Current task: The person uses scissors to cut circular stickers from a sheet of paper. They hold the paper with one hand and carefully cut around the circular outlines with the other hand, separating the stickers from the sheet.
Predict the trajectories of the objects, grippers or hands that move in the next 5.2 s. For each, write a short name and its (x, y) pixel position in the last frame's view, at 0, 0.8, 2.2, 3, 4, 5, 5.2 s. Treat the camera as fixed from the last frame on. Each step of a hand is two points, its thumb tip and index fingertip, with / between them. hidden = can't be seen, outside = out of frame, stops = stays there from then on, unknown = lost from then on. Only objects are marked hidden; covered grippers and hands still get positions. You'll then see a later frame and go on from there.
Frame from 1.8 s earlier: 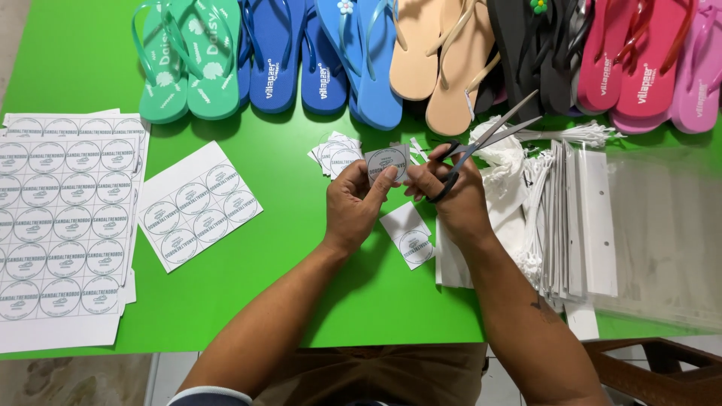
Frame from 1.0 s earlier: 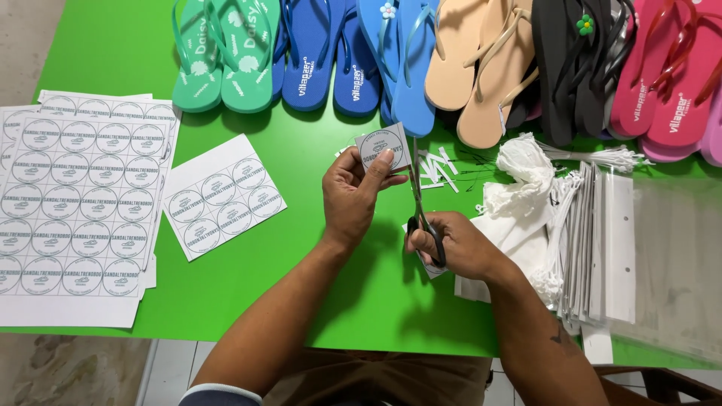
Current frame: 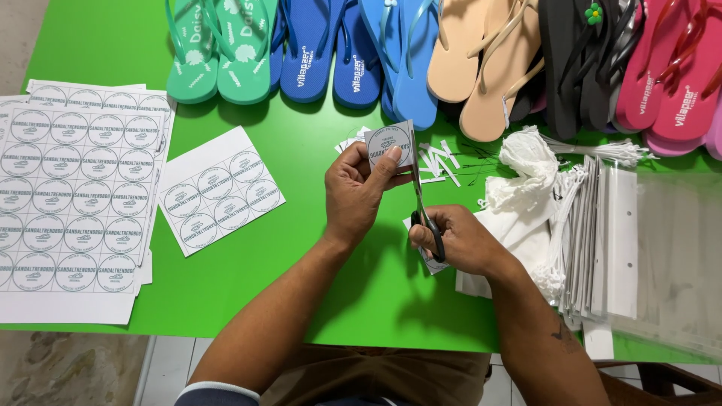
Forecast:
black-handled scissors: (420, 200) (419, 199) (414, 201) (414, 201) (415, 201) (497, 161) (515, 163)
small square logo sticker: (389, 145) (387, 145) (378, 150) (380, 153) (383, 155) (384, 161) (403, 167)
left hand: (397, 148)/(392, 159) (396, 148)/(391, 159) (387, 139)/(384, 152) (387, 143)/(384, 154) (389, 145)/(388, 156) (388, 154)/(396, 144) (413, 180)/(408, 152)
right hand: (404, 227)/(420, 250) (404, 224)/(417, 250) (399, 229)/(415, 252) (400, 228)/(417, 251) (400, 227)/(417, 249) (480, 166)/(455, 198) (481, 164)/(461, 182)

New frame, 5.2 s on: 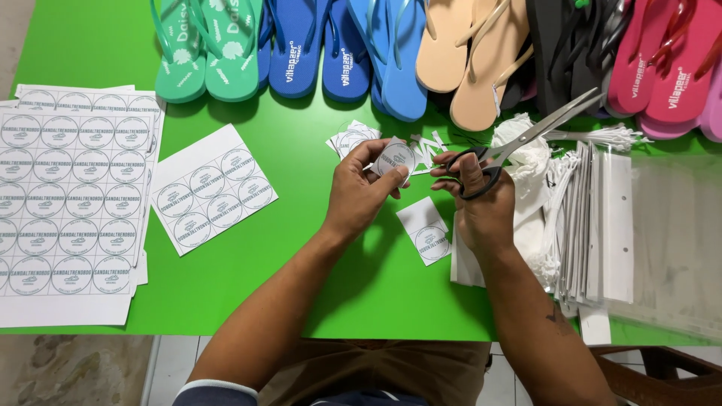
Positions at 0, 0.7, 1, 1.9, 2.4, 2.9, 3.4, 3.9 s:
black-handled scissors: (504, 150) (497, 161) (504, 161) (530, 157) (524, 155) (498, 161) (503, 162) (491, 164)
small square logo sticker: (394, 159) (413, 164) (411, 152) (361, 146) stops
logo sticker with blank margin: (425, 231) (425, 231) (425, 231) (444, 228) (431, 224) (413, 189) (414, 164) (385, 155)
left hand: (404, 171)/(398, 143) (410, 167)/(394, 129) (410, 166)/(401, 166) (430, 245)/(410, 198) (416, 233)/(402, 197) (420, 201)/(403, 146) (423, 161)/(411, 176) (398, 149)/(391, 164)
right hand: (471, 153)/(452, 171) (430, 171)/(459, 157) (433, 166)/(459, 156) (458, 150)/(478, 147) (453, 152)/(477, 150) (423, 176)/(451, 156) (434, 165)/(460, 155) (424, 174)/(440, 159)

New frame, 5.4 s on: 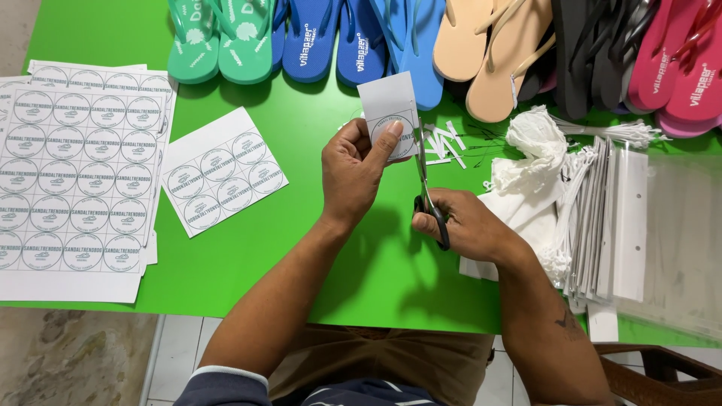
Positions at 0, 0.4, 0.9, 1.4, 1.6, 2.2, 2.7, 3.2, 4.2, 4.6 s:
black-handled scissors: (424, 186) (424, 185) (424, 184) (422, 182) (421, 181) (423, 181) (430, 177) (435, 174) (505, 136) (426, 186)
logo sticker with blank margin: (390, 117) (392, 119) (392, 118) (388, 116) (387, 116) (386, 114) (402, 125) (414, 131) (434, 159) (395, 110)
left hand: (400, 120)/(393, 132) (404, 121)/(397, 134) (405, 121)/(397, 135) (401, 118)/(393, 133) (400, 119)/(392, 133) (399, 118)/(392, 133) (413, 131)/(400, 146) (423, 142)/(409, 155) (427, 161)/(416, 163) (388, 116)/(382, 125)
right hand: (410, 212)/(429, 230) (411, 210)/(430, 228) (410, 208)/(432, 228) (407, 207)/(422, 229) (408, 206)/(421, 229) (405, 209)/(421, 230) (409, 203)/(421, 225) (413, 195)/(428, 222) (458, 146)/(487, 143) (410, 215)/(417, 231)

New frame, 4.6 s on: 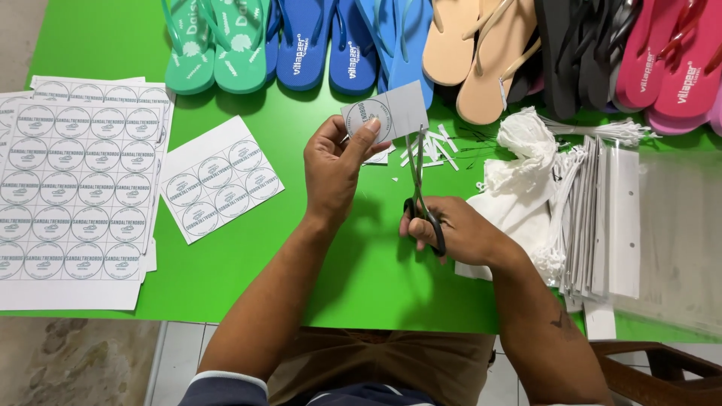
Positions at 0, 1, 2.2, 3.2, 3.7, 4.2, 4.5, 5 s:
black-handled scissors: (417, 188) (418, 185) (415, 182) (511, 141) (520, 136) (547, 160) (540, 258) (481, 266)
logo sticker with blank margin: (384, 115) (403, 135) (397, 130) (409, 130) (408, 137) stops
left hand: (376, 121)/(371, 130) (400, 137)/(392, 147) (391, 132)/(383, 144) (403, 141)/(400, 131) (368, 159)/(386, 144) (371, 164)/(397, 148) (370, 161)/(385, 139) (395, 165)/(383, 141)
right hand: (401, 217)/(410, 233) (402, 213)/(415, 238) (399, 207)/(411, 237) (495, 140)/(465, 182) (494, 138)/(463, 170) (511, 157)/(473, 184) (505, 258)/(471, 276) (435, 280)/(444, 291)

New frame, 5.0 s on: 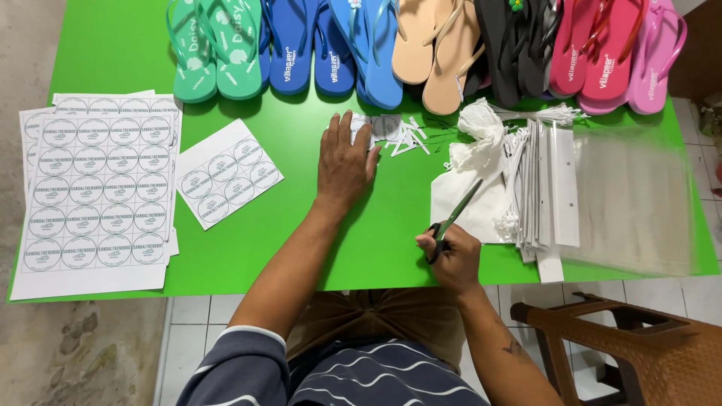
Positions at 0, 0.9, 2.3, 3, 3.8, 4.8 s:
black-handled scissors: (450, 221) (444, 220) (485, 222) (487, 219) (456, 208) (432, 126)
sheet of six circular stickers: (228, 174) (238, 176) (303, 230) (306, 217) (351, 193) (373, 148)
left hand: (377, 148)/(366, 129) (337, 203)/(289, 178) (276, 241)/(249, 203) (270, 197)/(249, 192) (313, 160)/(309, 160) (363, 156)/(355, 155)
right hand: (415, 235)/(423, 246) (416, 238)/(424, 243) (450, 217)/(436, 223) (440, 208)/(440, 215) (399, 208)/(427, 197) (410, 139)/(439, 134)

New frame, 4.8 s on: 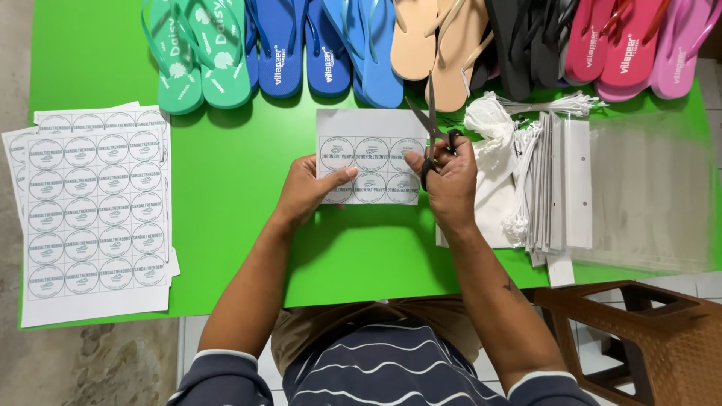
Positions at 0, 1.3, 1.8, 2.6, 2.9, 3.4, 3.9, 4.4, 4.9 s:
black-handled scissors: (433, 135) (378, 232) (372, 214) (372, 210) stops
sheet of six circular stickers: (371, 157) (318, 124) (324, 129) stops
left hand: (360, 173)/(352, 170) (319, 154)/(306, 156) (322, 155)/(311, 157) (327, 160)/(316, 158) stops
right hand: (410, 150)/(441, 143) (364, 258)/(376, 270) (359, 234)/(372, 253) stops

